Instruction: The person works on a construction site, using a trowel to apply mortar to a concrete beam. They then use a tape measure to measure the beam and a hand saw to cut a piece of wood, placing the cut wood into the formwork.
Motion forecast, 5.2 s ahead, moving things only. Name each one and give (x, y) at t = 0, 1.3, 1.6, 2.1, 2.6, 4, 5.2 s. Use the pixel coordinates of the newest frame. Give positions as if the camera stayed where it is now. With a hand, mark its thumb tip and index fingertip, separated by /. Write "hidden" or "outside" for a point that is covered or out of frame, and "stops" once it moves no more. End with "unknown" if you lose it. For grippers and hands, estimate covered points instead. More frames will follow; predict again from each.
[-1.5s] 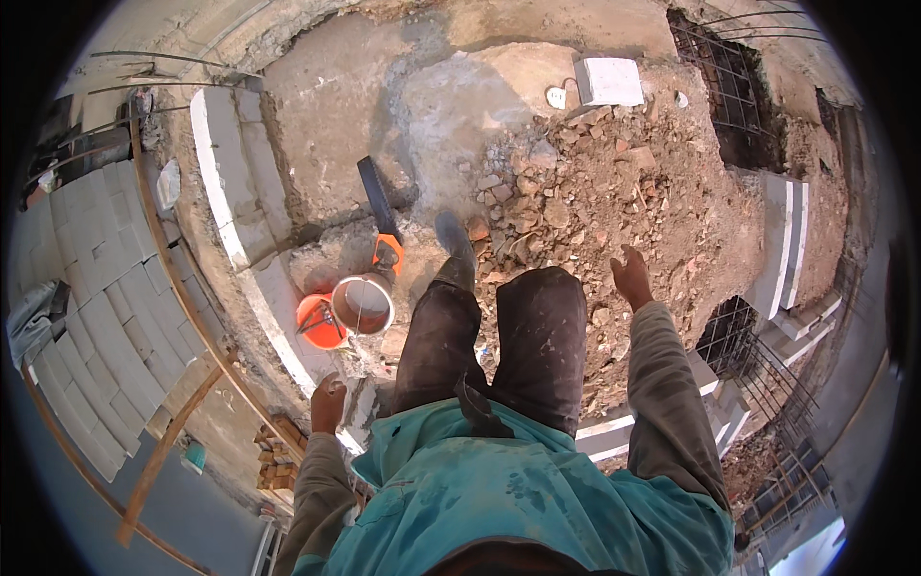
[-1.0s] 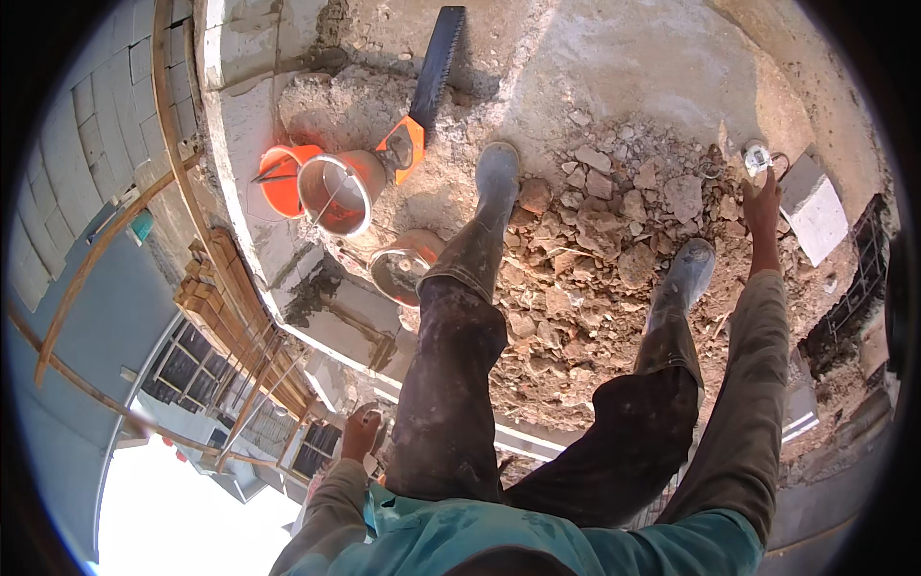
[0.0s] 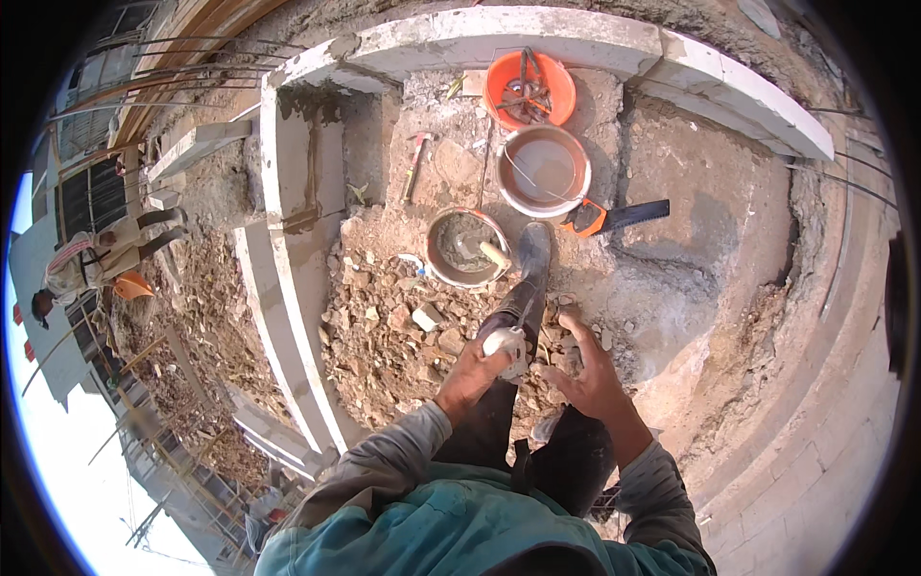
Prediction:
white tape measure: (504, 346) (373, 452) (369, 448) (373, 446) (314, 340) (142, 175) (150, 170)
left hand: (516, 353)/(526, 339) (375, 436)/(372, 437) (365, 420)/(362, 424) (365, 418)/(362, 427) (317, 332)/(318, 332) (158, 168)/(169, 153) (161, 168)/(165, 165)
right hand: (550, 368)/(567, 317) (471, 116)/(476, 112) (474, 103)/(478, 104) (484, 112)/(485, 108) (492, 136)/(487, 134) (176, 141)/(181, 134) (200, 133)/(210, 121)

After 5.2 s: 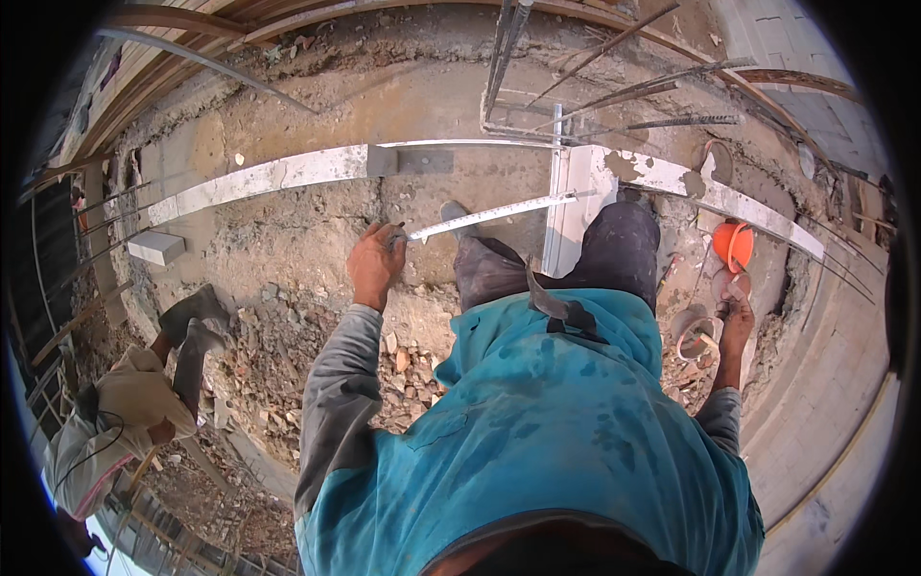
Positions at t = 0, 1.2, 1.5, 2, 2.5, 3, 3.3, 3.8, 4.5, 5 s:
white tape measure: (394, 239) (387, 185) (405, 171) (439, 167) (444, 156) (451, 152) (452, 152) (450, 152) (448, 157) (442, 175)
left hand: (400, 236)/(396, 227) (396, 187)/(394, 185) (411, 174)/(404, 171) (443, 176)/(444, 167) (445, 166)/(457, 156) (450, 163)/(459, 154) (450, 164)/(460, 154) (450, 165)/(458, 154) (446, 168)/(455, 158) (443, 187)/(451, 177)
right hand: (732, 300)/(729, 286) (505, 271)/(504, 275) (477, 207)/(476, 208) (505, 169)/(500, 172) (531, 168)/(528, 170) (515, 174)/(519, 175) (510, 178)/(512, 174) (510, 165)/(513, 167) (511, 168)/(513, 169) (510, 175)/(512, 177)

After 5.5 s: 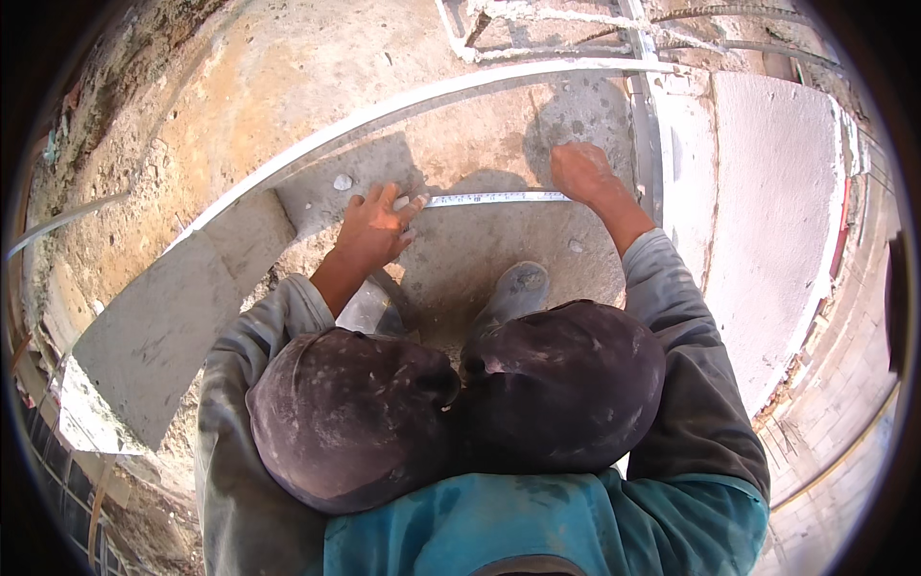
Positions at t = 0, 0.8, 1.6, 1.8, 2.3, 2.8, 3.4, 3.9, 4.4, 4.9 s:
white tape measure: (403, 204) (400, 209) (391, 211) (382, 215) (416, 210) hidden (72, 428) (74, 427) stops
left hand: (408, 226)/(420, 200) (413, 260)/(426, 208) (399, 267)/(410, 211) (398, 250)/(409, 206) (428, 234)/(428, 175) unknown
right hand: (563, 163)/(565, 164) (556, 149)/(559, 151) (552, 118)/(554, 120) (562, 174)/(564, 175) (566, 186)/(562, 190) (540, 134)/(534, 116) (547, 132)/(547, 126) (552, 161)/(550, 157) (556, 214)/(559, 208) unknown

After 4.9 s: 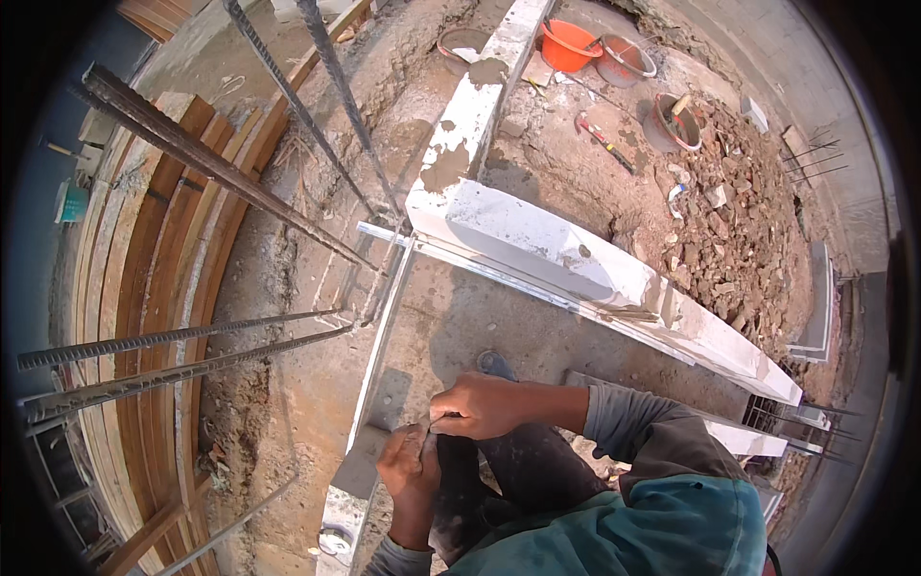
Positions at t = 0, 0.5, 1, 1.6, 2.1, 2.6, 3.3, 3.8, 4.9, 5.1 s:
red claw hammer: (604, 143) (604, 143) (611, 148) (617, 146) (592, 295) (474, 312) (436, 313) stops
small metal nail: (426, 438) (497, 284) (512, 231) (461, 294) (424, 340) (408, 310) stops
left hand: (433, 435)/(425, 417) (505, 285)/(501, 275) (513, 225)/(512, 222) (518, 215)/(517, 208) (433, 333)/(428, 330) (413, 310)/(411, 307) stops
right hand: (442, 429)/(446, 422) (632, 245)/(631, 246) (629, 171)/(631, 164) (618, 162)/(615, 168) (595, 356)/(599, 350) (494, 334)/(495, 325) (456, 326)/(458, 315) stops

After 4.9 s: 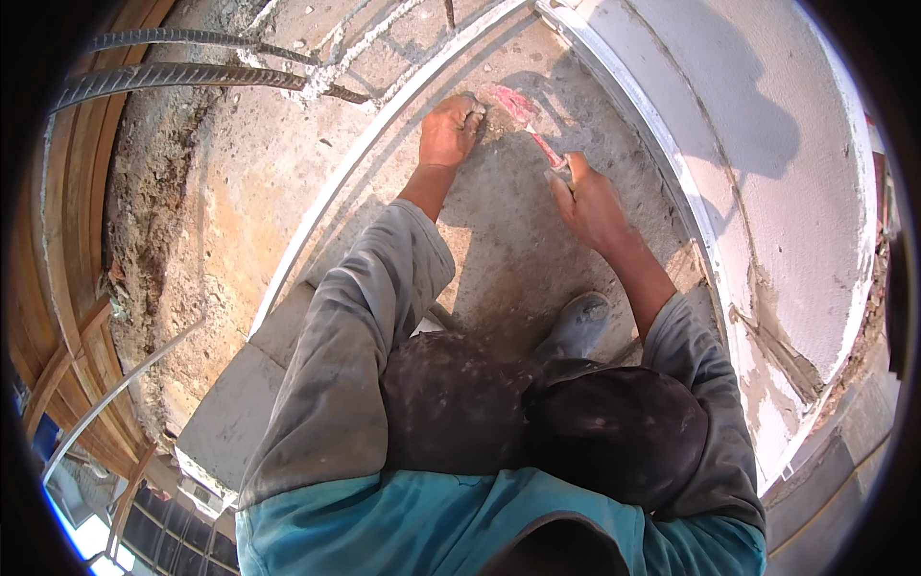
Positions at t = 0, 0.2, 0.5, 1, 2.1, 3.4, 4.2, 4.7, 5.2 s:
red claw hammer: (540, 141) (538, 142) (538, 151) (526, 154) (622, 179) (509, 422) hidden hidden hidden
left hand: (478, 120)/(474, 113) (476, 119)/(472, 111) (477, 116)/(474, 106) (479, 121)/(472, 112) (529, 321)/(541, 306) (409, 519)/(410, 503) outside outside outside
right hand: (555, 181)/(570, 170) (551, 181)/(565, 169) (533, 186)/(546, 184) (543, 191)/(557, 176) (612, 204)/(616, 202) (551, 385)/(561, 358) (821, 378)/(828, 338) (730, 523)/(735, 502) outside

